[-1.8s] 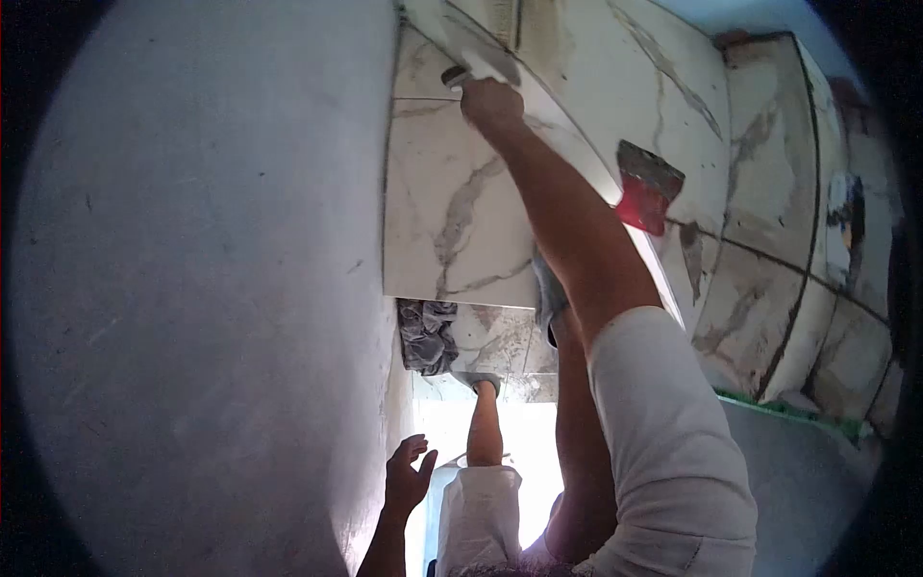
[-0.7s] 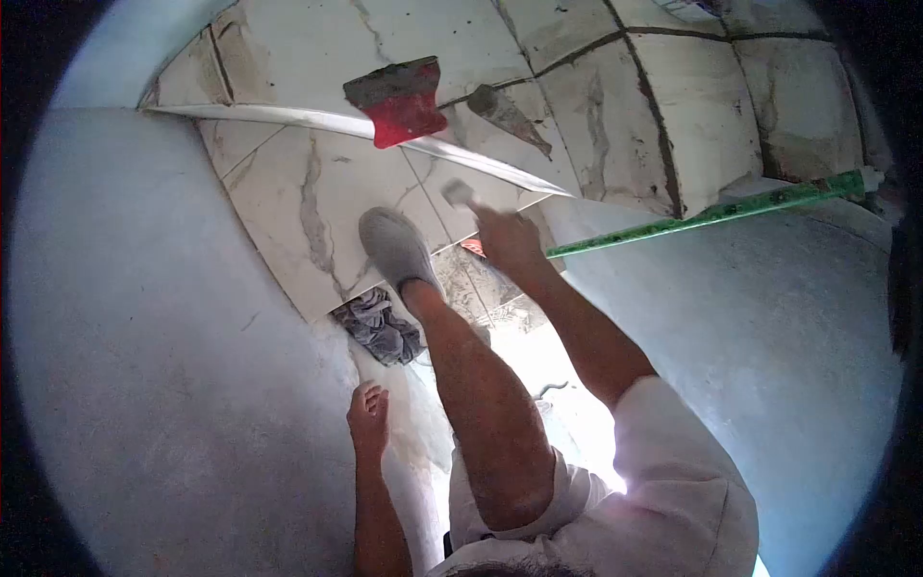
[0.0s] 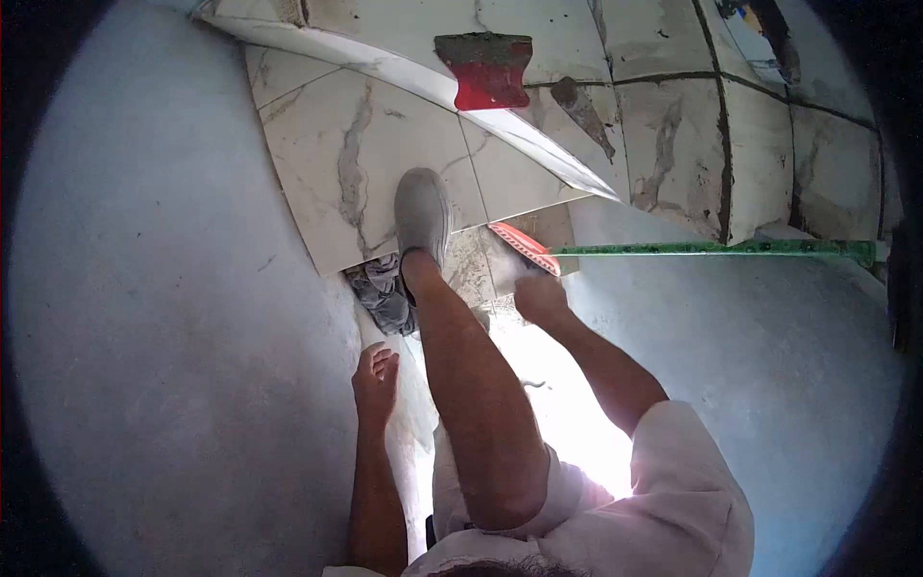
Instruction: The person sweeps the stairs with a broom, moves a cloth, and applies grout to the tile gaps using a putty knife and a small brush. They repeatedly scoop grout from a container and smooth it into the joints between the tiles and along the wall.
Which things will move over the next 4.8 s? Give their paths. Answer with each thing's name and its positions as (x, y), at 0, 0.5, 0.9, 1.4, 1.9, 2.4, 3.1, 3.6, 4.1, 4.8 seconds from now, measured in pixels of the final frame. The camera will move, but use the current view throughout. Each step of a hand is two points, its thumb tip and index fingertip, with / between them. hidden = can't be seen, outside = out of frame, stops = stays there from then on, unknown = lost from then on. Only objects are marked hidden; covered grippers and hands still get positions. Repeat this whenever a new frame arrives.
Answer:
small paintbrush with red handle: (508, 274) (490, 218) (470, 214) (475, 209) (455, 217) hidden hidden hidden (377, 171) (383, 160)
wide red plastic spreader: (485, 71) (485, 71) (485, 71) (485, 71) (485, 71) (485, 71) (485, 71) (485, 71) (485, 71) (489, 29)
left hand: (395, 354)/(383, 341) (396, 353)/(385, 342) (395, 351)/(383, 341) (393, 355)/(378, 343) (380, 365)/(367, 354) (388, 377)/(375, 370) (392, 398)/(380, 390) (392, 392)/(379, 382) (375, 285)/(363, 274) (487, 45)/(439, 32)
right hand: (522, 283)/(516, 275) (505, 235)/(504, 214) (495, 225)/(474, 198) (494, 231)/(492, 222) (466, 243)/(471, 238) (449, 279)/(453, 270) (451, 275)/(458, 269) (441, 245)/(446, 225) (432, 163)/(428, 143) (577, 121)/(592, 114)

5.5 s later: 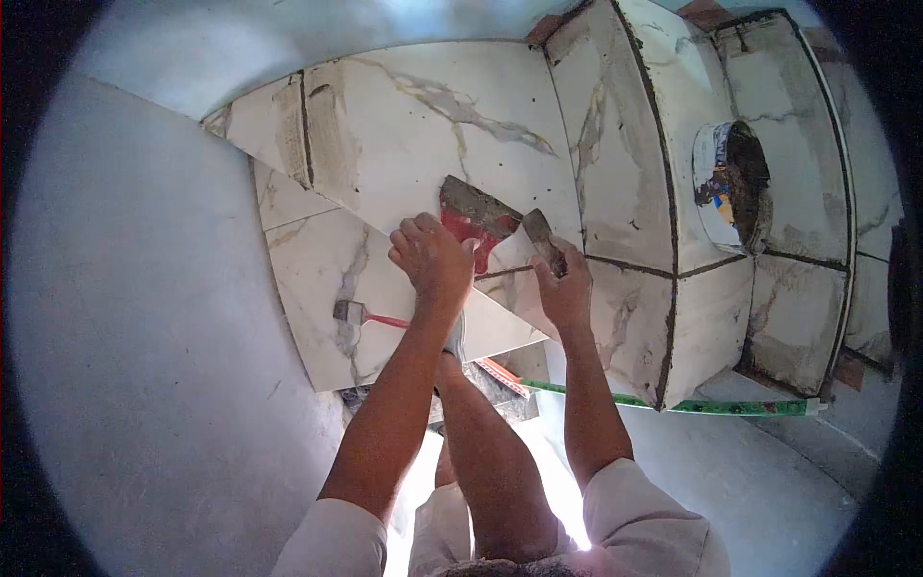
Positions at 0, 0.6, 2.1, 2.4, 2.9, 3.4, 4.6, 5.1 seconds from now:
wide red plastic spreader: (475, 221) (430, 235) (332, 328) (350, 343) (346, 374) (333, 358) (231, 137) (265, 218)
narrow metal putty knife: (545, 242) (527, 247) (353, 306) (364, 279) (344, 325) (375, 279) (451, 183) (416, 190)
left hand: (472, 239)/(429, 219) (414, 235)/(418, 216) (319, 344)/(313, 328) (327, 367)/(331, 337) (307, 384)/(324, 352) (294, 374)/(306, 339) (230, 150)/(216, 148) (246, 228)/(239, 223)
right hand: (538, 258)/(555, 237) (530, 267)/(545, 236) (360, 328)/(354, 297) (357, 302)/(352, 275) (344, 319)/(330, 321) (393, 274)/(370, 276) (453, 189)/(448, 172) (418, 199)/(403, 180)

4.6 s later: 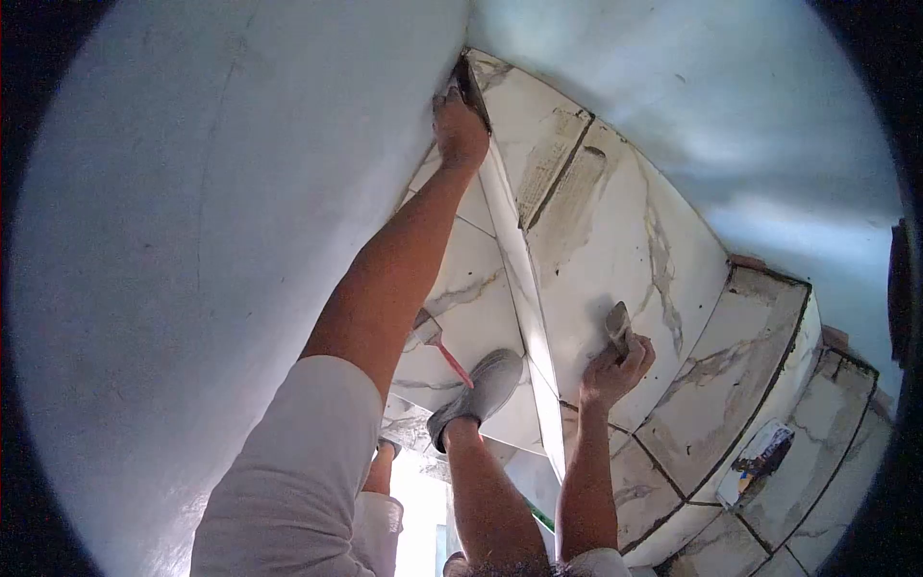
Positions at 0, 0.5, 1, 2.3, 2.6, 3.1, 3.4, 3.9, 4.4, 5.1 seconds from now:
wide red plastic spreader: (470, 87) (447, 199) (425, 264) (413, 325) (415, 330) (421, 147) (460, 76) (471, 83) (450, 84) (440, 225)
narrow metal putty knife: (619, 330) (611, 330) (480, 263) (457, 300) (467, 299) (662, 279) (649, 305) (645, 306) (644, 303) (692, 404)
left hand: (466, 100)/(454, 83) (433, 198)/(424, 180) (402, 272)/(407, 243) (384, 301)/(408, 287) (389, 304)/(411, 289) (434, 171)/(430, 165) (466, 105)/(451, 87) (471, 95)/(463, 81) (446, 120)/(439, 104) (422, 223)/(422, 210)
right hand: (619, 338)/(631, 327) (609, 340)/(618, 322) (510, 293)/(493, 251) (466, 305)/(466, 308) (478, 305)/(475, 306) (648, 298)/(642, 290) (640, 319)/(642, 315) (635, 316)/(640, 312) (632, 317)/(640, 309) (639, 316)/(646, 305)

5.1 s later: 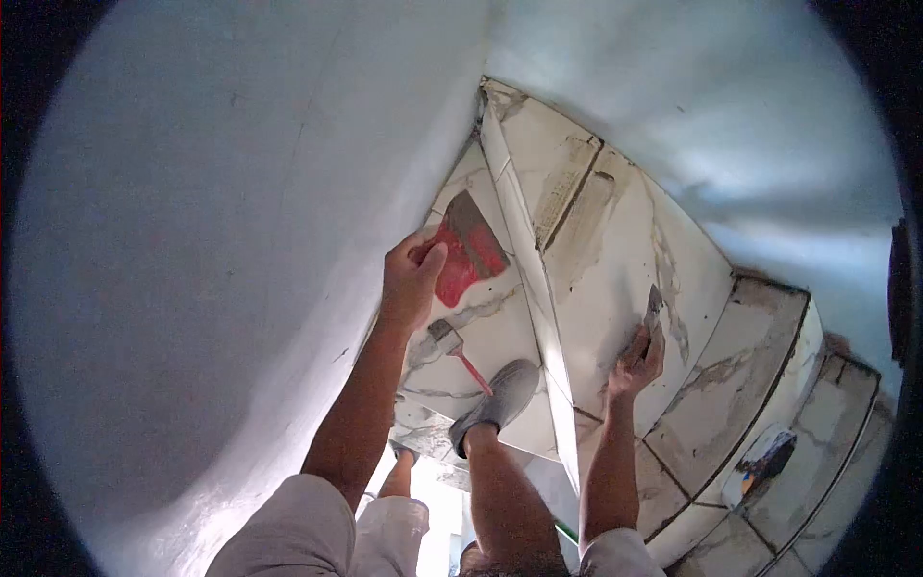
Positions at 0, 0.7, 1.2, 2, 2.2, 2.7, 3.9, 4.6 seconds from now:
wide red plastic spreader: (466, 248) (607, 469) (777, 466) (789, 444) (789, 446) (790, 449) (788, 443) (804, 466)
narrow metal putty knife: (693, 407) (721, 502) (778, 486) (772, 477) (772, 477) (772, 474) (766, 457) (761, 464)
left hand: (450, 246)/(449, 234) (599, 475)/(622, 428) (787, 444)/(793, 447) (797, 424)/(804, 422) (799, 426)/(804, 425) (799, 428)/(805, 428) (796, 424)/(802, 424) (816, 443)/(818, 445)
right hand: (645, 327)/(652, 317) (711, 517)/(722, 505) (790, 496)/(789, 489) (792, 470)/(791, 461) (792, 470)/(791, 461) (792, 467)/(793, 457) (773, 456)/(775, 449) (763, 468)/(777, 458)

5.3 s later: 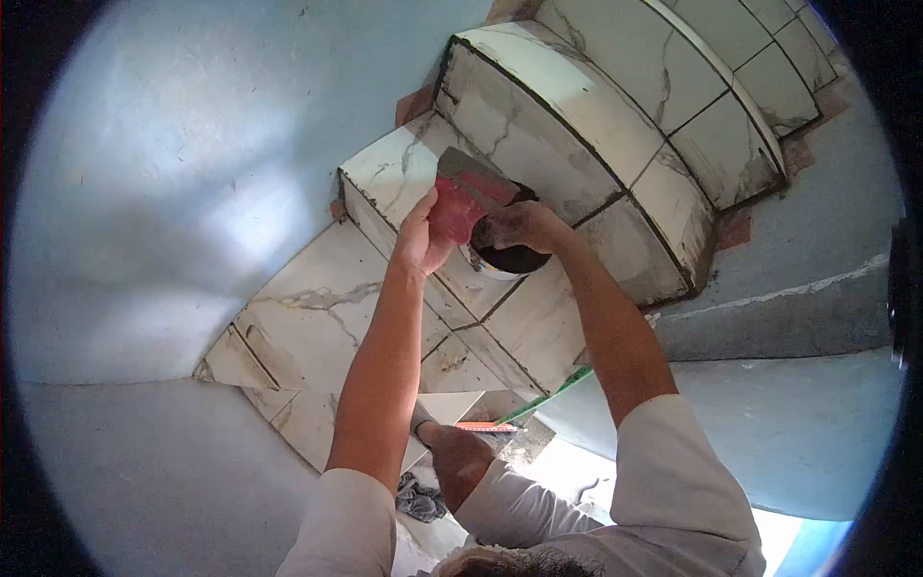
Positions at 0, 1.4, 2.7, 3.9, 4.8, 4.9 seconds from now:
wide red plastic spreader: (467, 195) (389, 519) (337, 497) (248, 441) stops
narrow metal putty knife: (490, 234) (216, 379) (256, 417) (233, 425) (248, 416) (251, 415)
left hand: (433, 185)/(455, 178) (375, 530)/(384, 522) (329, 507)/(331, 500) (226, 446)/(225, 422) (247, 442)/(241, 432) (249, 441)/(243, 430)
right hand: (496, 243)/(489, 220) (229, 385)/(229, 382) (261, 423)/(260, 414) (247, 396)/(217, 414) (265, 414)/(247, 404) (268, 412)/(250, 402)

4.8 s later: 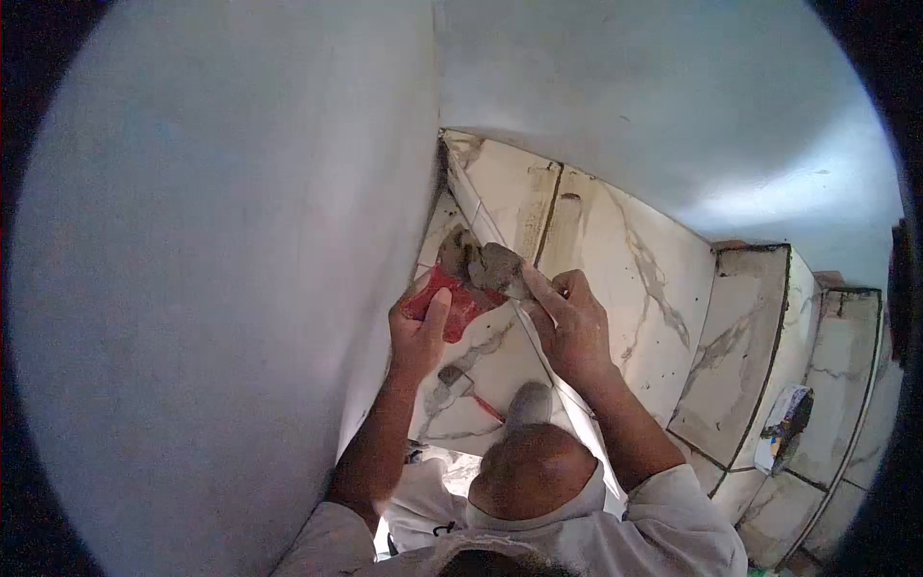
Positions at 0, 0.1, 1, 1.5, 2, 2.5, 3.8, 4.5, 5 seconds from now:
wide red plastic spreader: (454, 293) (462, 292) (437, 350) (434, 355) (433, 357) (432, 357) (447, 378) (432, 330) (443, 356)
narrow metal putty knife: (505, 274) (510, 278) (454, 223) (448, 173) (451, 177) (441, 167) (511, 325) (466, 304) (455, 210)
left hand: (445, 286)/(448, 264) (453, 291)/(457, 267) (431, 357)/(429, 342) (429, 357)/(429, 344) (428, 359)/(428, 345) (427, 360)/(427, 344) (411, 371)/(441, 340) (420, 334)/(427, 312) (436, 363)/(437, 348)
right hand: (531, 305)/(529, 265) (537, 309)/(538, 271) (450, 239)/(457, 226) (437, 182)/(449, 172) (438, 184)/(447, 177) (436, 183)/(441, 180) (534, 323)/(535, 322) (500, 338)/(486, 303) (450, 227)/(455, 217)

